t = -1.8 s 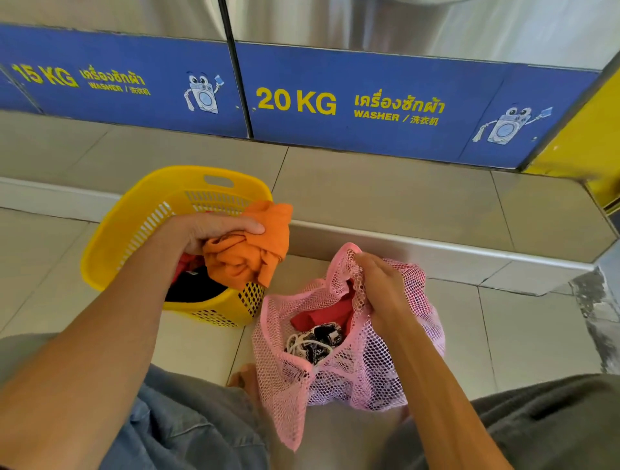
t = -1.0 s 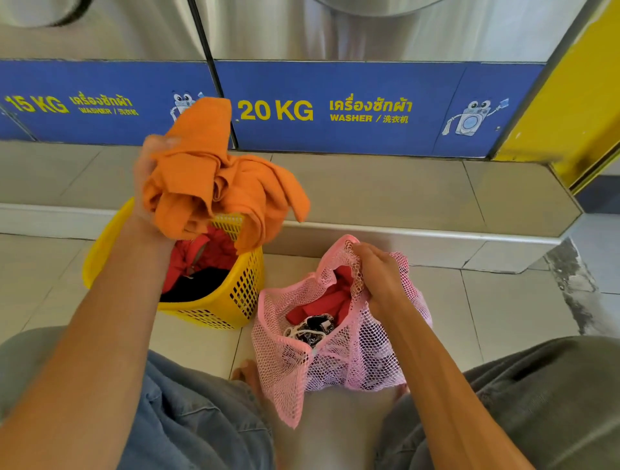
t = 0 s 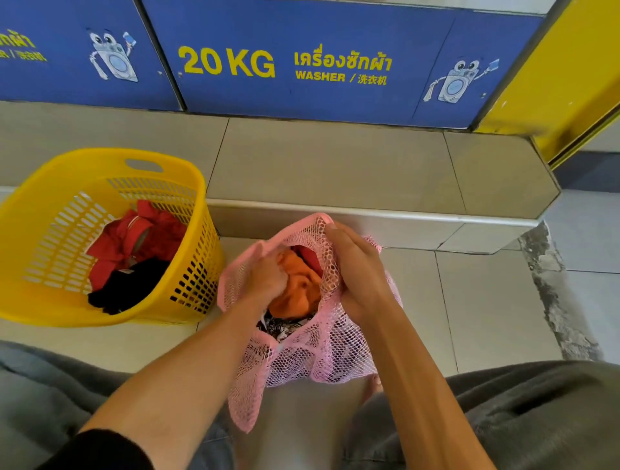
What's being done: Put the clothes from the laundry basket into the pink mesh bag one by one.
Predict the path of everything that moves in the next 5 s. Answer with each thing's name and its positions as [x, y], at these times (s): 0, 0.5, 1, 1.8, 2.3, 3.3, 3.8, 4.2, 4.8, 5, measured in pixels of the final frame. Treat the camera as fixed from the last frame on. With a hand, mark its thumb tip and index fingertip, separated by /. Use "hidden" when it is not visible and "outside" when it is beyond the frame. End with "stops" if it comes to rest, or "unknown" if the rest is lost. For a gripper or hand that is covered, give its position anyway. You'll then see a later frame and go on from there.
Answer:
orange garment: [295, 287] [284, 291] [299, 277] [250, 294] [263, 282] stops
black garment with patterned trim: [128, 286] [128, 286] [128, 286] [128, 286] [146, 293] [87, 209] [177, 204] [268, 290] [273, 281] [273, 280]
pink mesh laundry bag: [310, 318] [294, 319] [311, 306] [304, 325] [302, 315] [303, 328] [306, 334] [319, 328] [322, 314] [318, 315]
left hand: [280, 266]/[287, 248] [274, 290]/[256, 258] [286, 297]/[292, 242] [272, 261]/[268, 252] [185, 284]/[187, 281] [64, 171]/[69, 155] [114, 163]/[96, 168] [289, 266]/[291, 262] [304, 263]/[301, 264] [274, 286]/[239, 254]
right hand: [327, 232]/[316, 228] [316, 237]/[304, 236] [317, 222]/[304, 222] [291, 252]/[278, 253] [289, 244]/[281, 241] [284, 257]/[270, 258] [312, 235]/[302, 235] [311, 236]/[299, 236] [335, 236]/[323, 232] [327, 237]/[317, 230]

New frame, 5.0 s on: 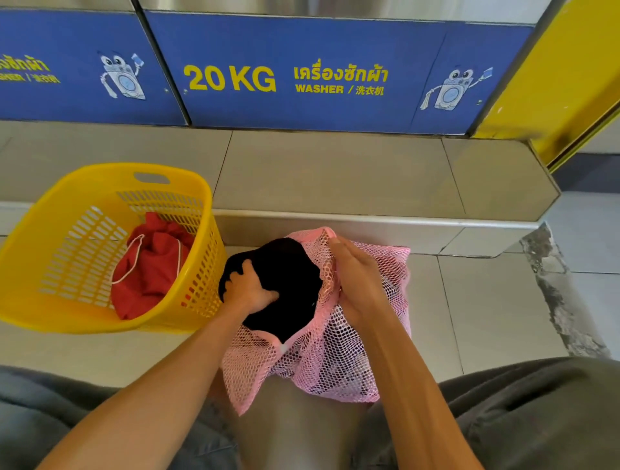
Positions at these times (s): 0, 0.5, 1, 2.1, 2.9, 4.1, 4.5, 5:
black garment with patterned trim: [277, 287] [293, 285] [296, 281] [326, 351] stops
red garment with white piping: [151, 266] [151, 266] [151, 266] [158, 260] [125, 253] [289, 296] [277, 324] [265, 324]
pink mesh laundry bag: [322, 320] [322, 316] [321, 309] [300, 308] [305, 316] [320, 324] [317, 330] [314, 327]
left hand: [278, 293]/[243, 263] [336, 278]/[337, 285] [326, 280]/[330, 277] [193, 270]/[150, 235] [144, 242]/[135, 226] [313, 324]/[313, 315] [292, 343]/[295, 323] [261, 319]/[255, 328]
right hand: [328, 243]/[319, 236] [335, 245]/[325, 237] [330, 247]/[321, 239] [296, 251]/[286, 246] [309, 253]/[300, 248] [319, 240]/[307, 238] [307, 246]/[296, 243] [313, 255]/[300, 251]

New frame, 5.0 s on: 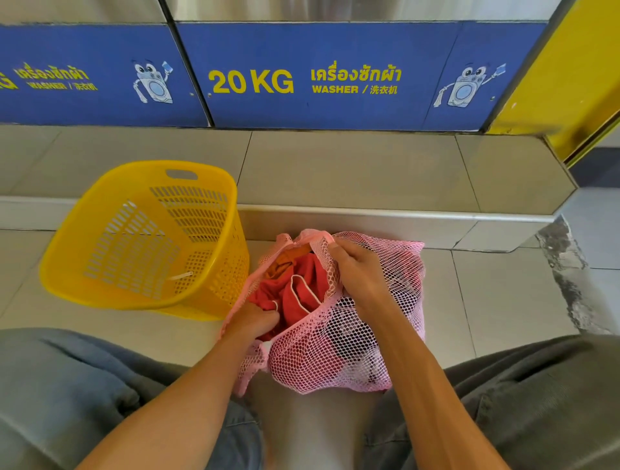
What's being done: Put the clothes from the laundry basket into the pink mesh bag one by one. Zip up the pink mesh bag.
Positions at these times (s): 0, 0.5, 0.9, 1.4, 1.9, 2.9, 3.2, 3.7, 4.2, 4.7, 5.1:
red garment with white piping: [293, 293] [276, 357] stops
pink mesh laundry bag: [331, 312] [330, 315] [325, 317] [321, 319] [322, 320] [322, 318] [324, 319] [323, 316] [317, 315] stops
left hand: [281, 306]/[275, 314] [256, 336]/[250, 329] [242, 312]/[228, 283] [228, 323]/[224, 315] [235, 315]/[230, 312] [262, 295]/[254, 299] [285, 288]/[290, 290] [284, 267]/[288, 271] [281, 246]/[279, 248] [280, 235]/[289, 233] [281, 229]/[287, 236]
right hand: [331, 242]/[319, 239] [334, 248]/[319, 255] [333, 252]/[321, 265] [345, 251]/[336, 264] [339, 253]/[327, 262] [320, 272]/[317, 287] [307, 277]/[312, 263] [292, 298]/[304, 302] [303, 252]/[299, 259] [304, 230]/[303, 230] [283, 238]/[285, 237]

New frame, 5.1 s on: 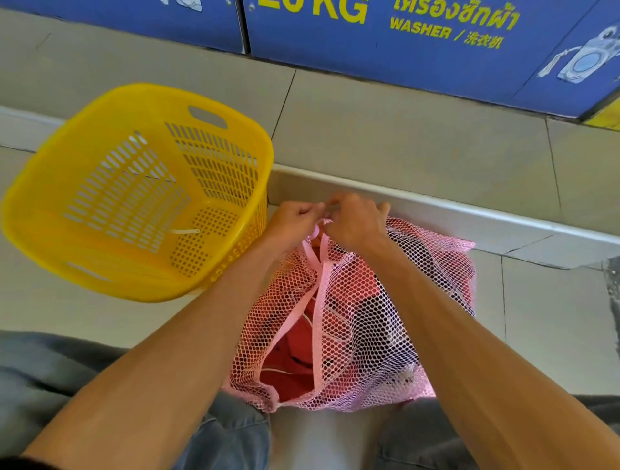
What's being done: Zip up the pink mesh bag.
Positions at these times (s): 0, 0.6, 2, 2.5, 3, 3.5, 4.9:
pink mesh laundry bag: [354, 312] [353, 314] [352, 316] [352, 316] [356, 330] [359, 338] [358, 322]
left hand: [324, 206]/[331, 216] [311, 214]/[319, 215] [312, 209]/[306, 227] [309, 205]/[299, 214] [298, 233]/[299, 244] [301, 267]/[297, 276] [304, 294]/[296, 300]
right hand: [324, 217]/[326, 215] [318, 225]/[318, 222] [336, 223]/[332, 225] [334, 248]/[329, 251] [312, 313]/[311, 311] [299, 349]/[300, 344] [292, 336]/[304, 319]

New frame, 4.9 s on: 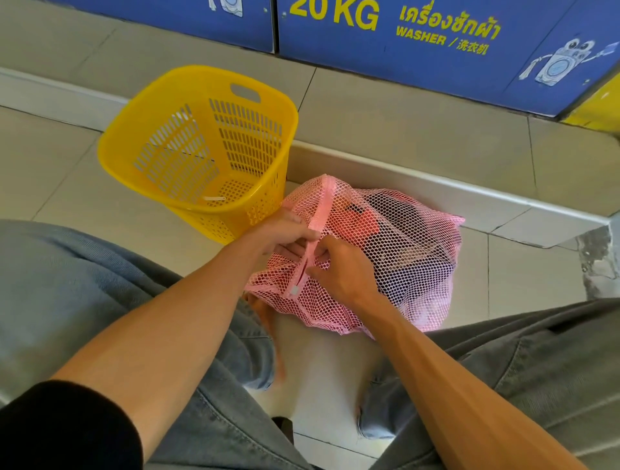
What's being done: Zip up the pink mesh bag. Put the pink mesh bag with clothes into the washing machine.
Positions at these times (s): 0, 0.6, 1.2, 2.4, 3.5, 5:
black garment with patterned trim: [399, 247] [399, 247] [399, 247] [390, 246] [395, 239] [465, 70]
red garment with white piping: [308, 296] [308, 296] [308, 296] [317, 285] [322, 275] [387, 81]
pink mesh laundry bag: [360, 257] [361, 255] [358, 258] [360, 263] [363, 259] [430, 79]
left hand: [319, 235]/[312, 238] [311, 223]/[304, 224] [311, 227]/[301, 224] [336, 233]/[307, 222] [341, 236]/[321, 229] [410, 9]/[370, 28]
right hand: [308, 264]/[317, 253] [305, 278]/[307, 279] [313, 284]/[315, 289] [402, 246]/[439, 258] [403, 242]/[427, 244] [488, 59]/[515, 54]

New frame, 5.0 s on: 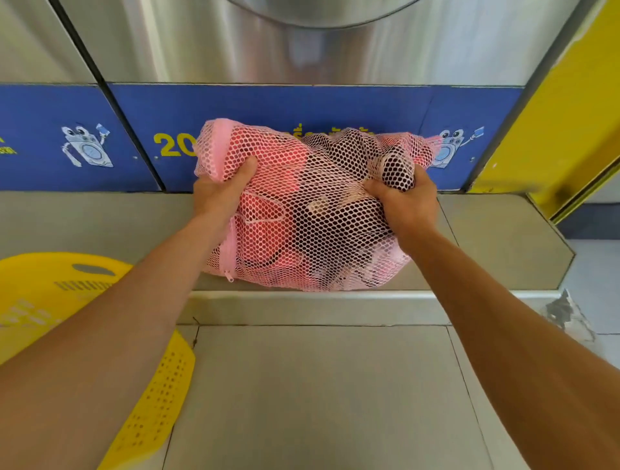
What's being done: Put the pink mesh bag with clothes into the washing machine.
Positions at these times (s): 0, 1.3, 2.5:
black garment with patterned trim: [334, 208] [332, 221] [335, 210]
red garment with white piping: [262, 223] [259, 255] [277, 244]
pink mesh laundry bag: [312, 206] [304, 232] [312, 225]
left hand: [258, 153]/[233, 167] [274, 231]/[242, 199] [276, 274]/[254, 209]
right hand: [364, 180]/[391, 165] [352, 209]/[390, 184] [343, 268]/[349, 212]

